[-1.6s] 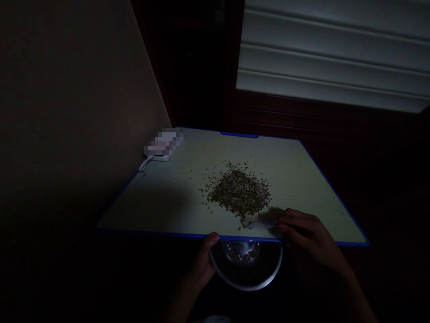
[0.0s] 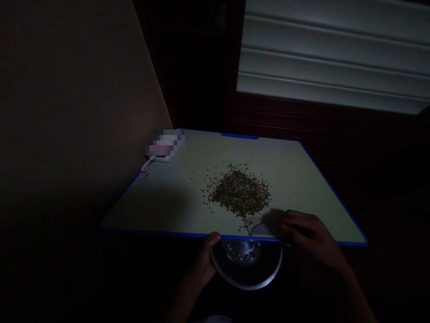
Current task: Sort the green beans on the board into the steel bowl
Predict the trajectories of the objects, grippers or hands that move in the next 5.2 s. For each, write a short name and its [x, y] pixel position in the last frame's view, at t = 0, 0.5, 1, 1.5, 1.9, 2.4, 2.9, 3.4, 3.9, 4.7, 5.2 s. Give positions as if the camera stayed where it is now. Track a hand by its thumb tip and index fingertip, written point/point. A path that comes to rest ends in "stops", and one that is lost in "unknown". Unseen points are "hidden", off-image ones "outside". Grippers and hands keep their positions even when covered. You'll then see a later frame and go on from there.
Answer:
metal spoon: [267, 224] [266, 225] [267, 222] [265, 225] [265, 227] [265, 227] [267, 215] [266, 214] [266, 218] [267, 217] [267, 222]
right hand: [283, 229]/[279, 234] [282, 229]/[278, 234] [282, 228]/[278, 232] [281, 231]/[276, 234] [281, 231]/[277, 235] [281, 231]/[277, 235] [283, 223]/[275, 221] [281, 222]/[275, 222] [282, 225]/[278, 228] [282, 223]/[278, 226] [282, 227]/[280, 233]

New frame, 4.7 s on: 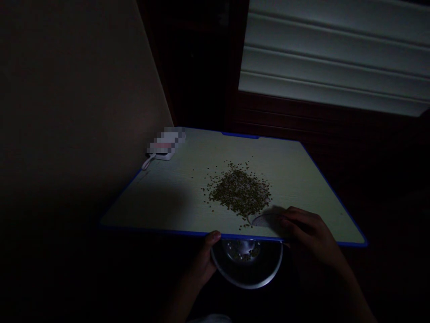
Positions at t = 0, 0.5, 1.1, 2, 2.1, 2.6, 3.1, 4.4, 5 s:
right hand: [283, 223]/[279, 226] [283, 227]/[280, 233] [281, 230]/[276, 232] [282, 226]/[277, 228] [282, 226]/[278, 230] [282, 227]/[279, 233] [282, 226]/[276, 227] [283, 229]/[278, 234] [285, 220]/[280, 216]

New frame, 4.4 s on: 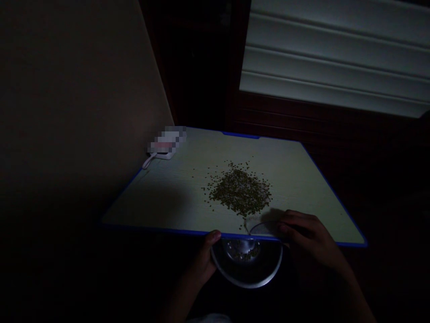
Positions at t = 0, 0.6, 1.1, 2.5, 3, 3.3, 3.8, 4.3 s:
metal spoon: [265, 224] [269, 213] [266, 202] [255, 212] [246, 215] [245, 221] [242, 226] [242, 228]
steel bowl: [247, 258] [243, 257] [238, 251] [241, 255] stops
left hand: [221, 231]/[228, 232] [219, 229]/[225, 229] [216, 225]/[221, 223] [217, 227]/[225, 228] [218, 228]/[222, 232] [216, 230]/[222, 232] [216, 232]/[219, 237] [217, 232]/[217, 238]
right hand: [282, 229]/[278, 234] [285, 220]/[280, 216] [278, 223]/[272, 200] [264, 216]/[255, 208] [257, 220]/[248, 215] [256, 226]/[245, 221] [253, 228]/[242, 226] [254, 229]/[244, 228]

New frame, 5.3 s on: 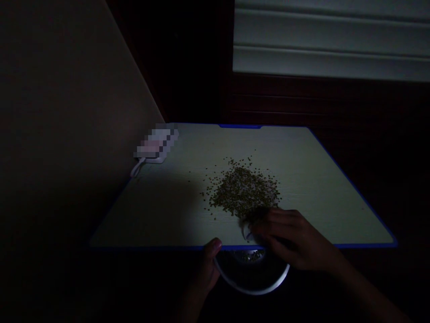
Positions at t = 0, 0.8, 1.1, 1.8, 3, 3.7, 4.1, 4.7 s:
metal spoon: [251, 233] [257, 224] [254, 223] [251, 238] [251, 228] [258, 220] [258, 220] [254, 222]
right hand: [267, 243]/[252, 238] [271, 229]/[260, 222] [267, 232]/[253, 223] [267, 244]/[251, 241] [270, 235]/[256, 230] [271, 226]/[259, 217] [270, 227]/[257, 216] [269, 231]/[256, 221]

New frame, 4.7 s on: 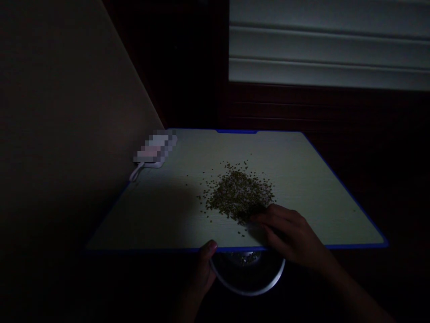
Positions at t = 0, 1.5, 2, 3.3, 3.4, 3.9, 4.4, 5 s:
metal spoon: [249, 223] [252, 227] [248, 221] [244, 225] [245, 228] [248, 232] [248, 239] [247, 232]
right hand: [263, 231]/[250, 221] [263, 234]/[256, 231] [261, 232]/[248, 222] [260, 234]/[248, 226] [260, 235]/[249, 231] [262, 238]/[253, 234] [264, 244]/[256, 246] [263, 239]/[253, 235]

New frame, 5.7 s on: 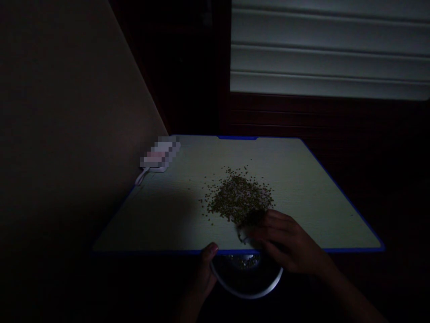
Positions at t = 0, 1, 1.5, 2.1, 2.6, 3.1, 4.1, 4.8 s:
metal spoon: [247, 237] [247, 244] [247, 237] [247, 237] [245, 233] [245, 232] [245, 241] [244, 246]
right hand: [263, 243]/[248, 239] [264, 248]/[254, 248] [260, 244]/[249, 241] [261, 244]/[249, 239] [260, 241]/[248, 236] [259, 240]/[246, 232] [260, 248]/[247, 245] [261, 250]/[249, 249]

